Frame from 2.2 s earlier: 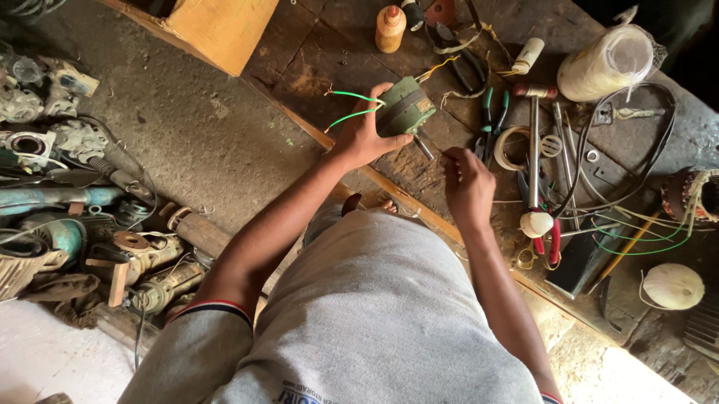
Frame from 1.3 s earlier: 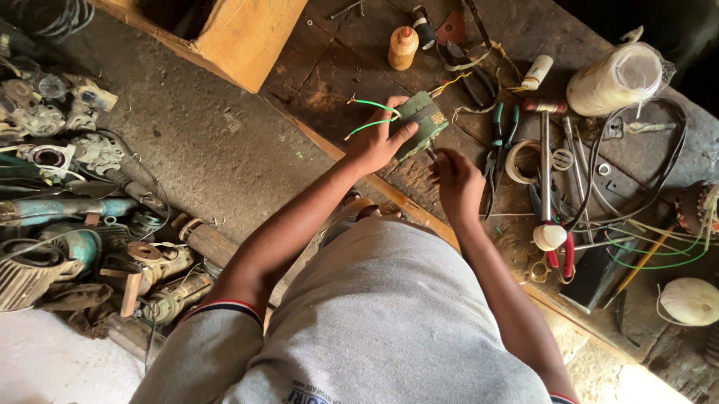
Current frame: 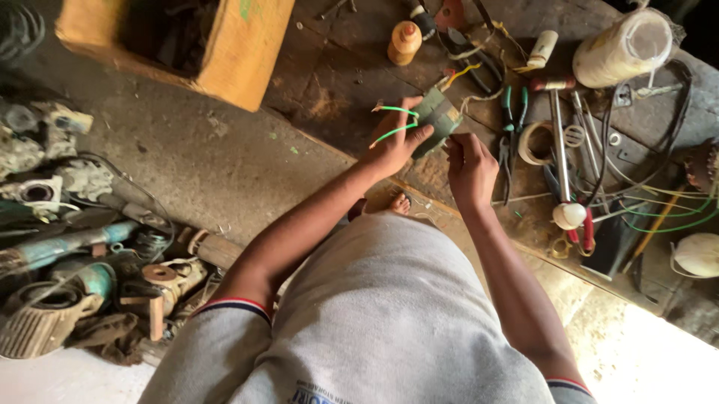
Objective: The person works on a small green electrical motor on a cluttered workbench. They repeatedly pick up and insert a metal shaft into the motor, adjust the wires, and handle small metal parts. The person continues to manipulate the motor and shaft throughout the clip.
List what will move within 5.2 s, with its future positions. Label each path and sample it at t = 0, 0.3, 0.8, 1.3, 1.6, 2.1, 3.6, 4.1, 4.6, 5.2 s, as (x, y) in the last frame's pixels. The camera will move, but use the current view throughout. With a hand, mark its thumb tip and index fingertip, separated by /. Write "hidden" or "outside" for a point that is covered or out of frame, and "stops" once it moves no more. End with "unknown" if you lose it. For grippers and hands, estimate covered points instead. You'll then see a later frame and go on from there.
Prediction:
small green electric motor: (435, 120) (433, 125) (429, 116) (428, 114) (429, 115) (430, 120) (416, 120) stops
long thin metal bolt: (330, 9) (330, 9) (330, 9) (330, 9) (330, 9) (330, 9) (330, 9) (331, 9) (386, 118) (398, 143)
left hand: (432, 129)/(419, 101) (428, 134)/(418, 103) (428, 139)/(406, 84) (429, 146)/(424, 83) (430, 148)/(425, 85) (428, 156)/(426, 89) (349, 75)/(353, 59) (328, 10)/(322, 10) (377, 113)/(379, 111) (381, 132)/(383, 123)
right hand: (455, 142)/(457, 143) (454, 142)/(459, 141) (465, 121)/(465, 127) (455, 119)/(457, 122) (467, 114)/(458, 125) (470, 116)/(460, 128) (432, 139)/(441, 116) (427, 140)/(433, 118) (403, 125)/(397, 136) (408, 143)/(400, 132)

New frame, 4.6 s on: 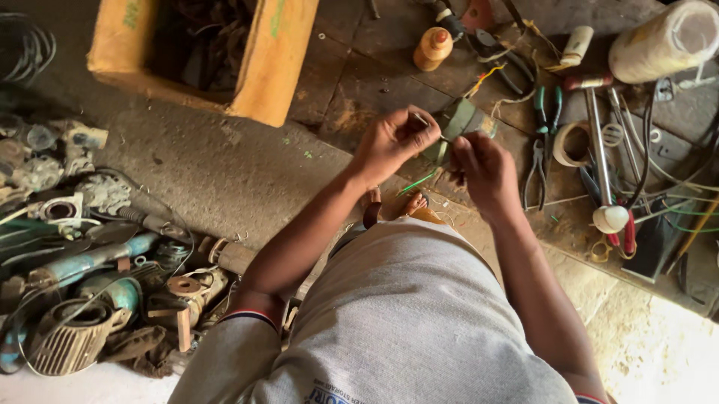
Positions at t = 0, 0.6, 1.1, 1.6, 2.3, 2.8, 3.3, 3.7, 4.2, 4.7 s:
small green electric motor: (465, 128) (465, 128) (465, 128) (465, 128) (465, 128) (468, 133) (465, 147) (453, 154) (441, 153) (447, 154)
long thin metal bolt: (434, 130) (453, 155) (470, 159) (497, 169) (530, 172) (534, 170) (524, 179) (501, 178) (484, 174) (473, 166)
left hand: (436, 133)/(437, 130) (441, 152)/(442, 143) (450, 155)/(450, 144) (480, 163)/(479, 152) (373, 100)/(370, 94) (453, 168)/(444, 106) (464, 180)/(432, 119) (440, 190)/(428, 138) (426, 191)/(408, 142) (447, 187)/(415, 145)
right hand: (459, 141)/(452, 152) (467, 161)/(456, 148) (477, 167)/(481, 164) (491, 161)/(480, 171) (536, 184)/(535, 171) (541, 182)/(547, 181) (525, 188)/(529, 185) (504, 185)/(507, 184) (488, 183)/(486, 184) (475, 175)/(467, 168)

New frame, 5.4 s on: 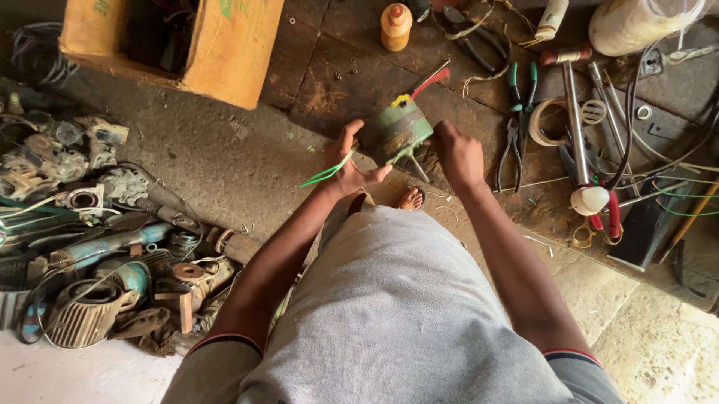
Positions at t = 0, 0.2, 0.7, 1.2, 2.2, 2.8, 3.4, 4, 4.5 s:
small green electric motor: (395, 131) (395, 131) (397, 121) (421, 98) (408, 32) stops
long thin metal bolt: (438, 70) (438, 70) hidden hidden (385, 115) (366, 100) (358, 91) stops
left hand: (389, 168)/(363, 124) (391, 165)/(361, 122) (390, 159)/(366, 130) (406, 130)/(389, 104) (376, 122)/(375, 110) (350, 102)/(356, 86) (346, 94)/(352, 86) (342, 94)/(346, 86) (333, 86)/(345, 83)
right hand: (432, 137)/(439, 137) (425, 142)/(433, 137) (431, 78)/(428, 74) (497, 92)/(502, 89) (401, 115)/(402, 117) (379, 114)/(380, 102) (372, 102)/(377, 102) (373, 104)/(381, 106) (362, 96)/(366, 89)

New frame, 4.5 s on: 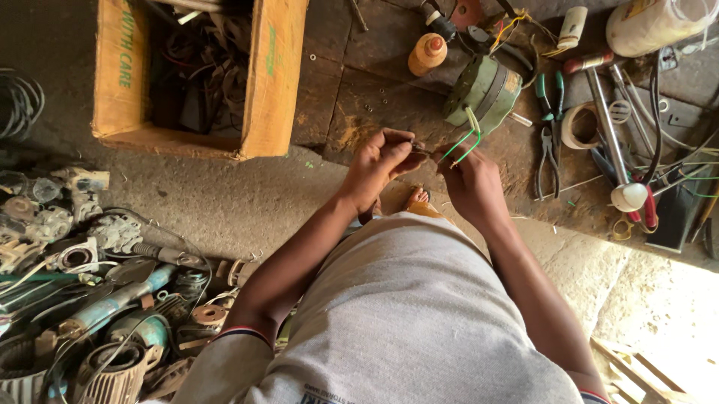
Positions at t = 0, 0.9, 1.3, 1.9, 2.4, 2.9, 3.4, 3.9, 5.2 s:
small green electric motor: (484, 95) (484, 95) (484, 95) (484, 95) (484, 95) (484, 95) (484, 95) (484, 95) (500, 129)
long thin metal bolt: (427, 153) (429, 159) (429, 161) (431, 159) (428, 156) (431, 145) hidden hidden (521, 132)
left hand: (402, 145)/(410, 139) (419, 149)/(417, 151) (422, 153)/(418, 155) (421, 150)/(418, 153) (418, 145)/(416, 151) (390, 126)/(384, 124) (368, 118)/(375, 108) (450, 146)/(437, 93) (487, 154)/(469, 110)
right hand: (438, 158)/(439, 150) (435, 164)/(435, 162) (437, 160)/(432, 166) (441, 157)/(437, 168) (442, 159)/(435, 162) (438, 148)/(436, 142) (419, 138)/(415, 132) (554, 158)/(567, 154) (547, 135)/(551, 134)

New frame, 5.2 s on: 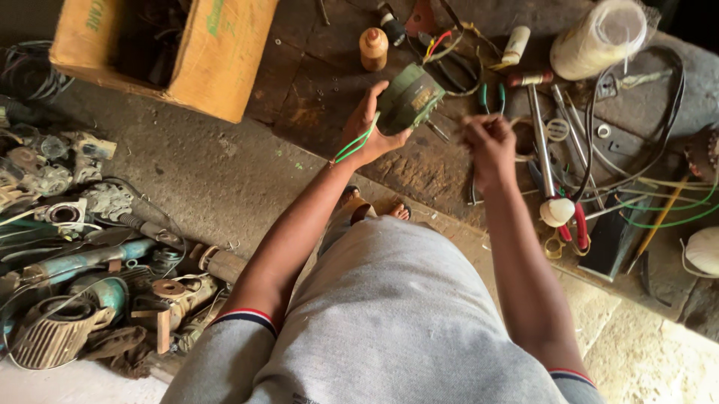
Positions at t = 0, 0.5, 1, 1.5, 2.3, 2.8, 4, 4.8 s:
small green electric motor: (410, 99) (411, 100) (412, 100) (412, 103) (404, 97) (407, 86) (390, 70) (390, 70)
long thin metal bolt: (324, 12) (324, 12) (324, 12) (324, 12) (324, 12) (311, 1) (331, 61) (335, 123)
left hand: (409, 131)/(386, 82) (419, 127)/(389, 80) (423, 139)/(383, 83) (416, 130)/(389, 88) (342, 111)/(345, 73) (316, 24)/(318, 22) (329, 65)/(315, 70) (310, 110)/(311, 94)
right hand: (471, 120)/(476, 120) (443, 126)/(444, 108) (452, 110)/(447, 114) (439, 111)/(440, 119) (418, 106)/(427, 85) (422, 100)/(427, 82) (395, 103)/(404, 86) (348, 129)/(340, 139)

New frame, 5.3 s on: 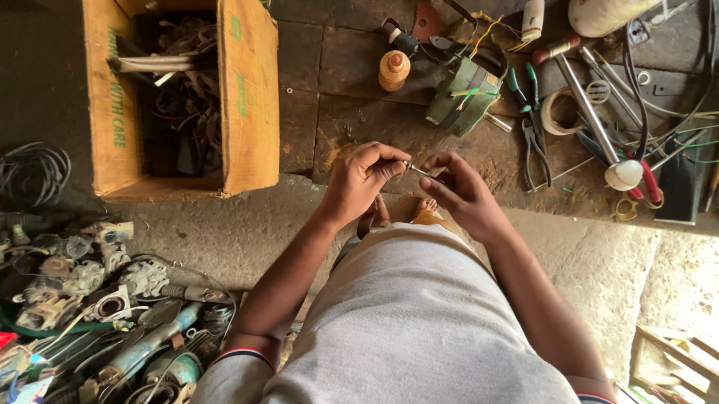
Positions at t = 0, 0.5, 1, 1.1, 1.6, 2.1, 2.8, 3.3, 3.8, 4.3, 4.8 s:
right hand: (430, 177)/(425, 171) (427, 170)/(425, 173) (425, 167)/(421, 170) (423, 170)/(423, 163) (428, 166)/(428, 164) (430, 156)/(431, 155) (421, 166)/(423, 169) (422, 168)/(420, 169) (423, 171)/(416, 171) (419, 172)/(422, 172) (421, 172)/(424, 167)

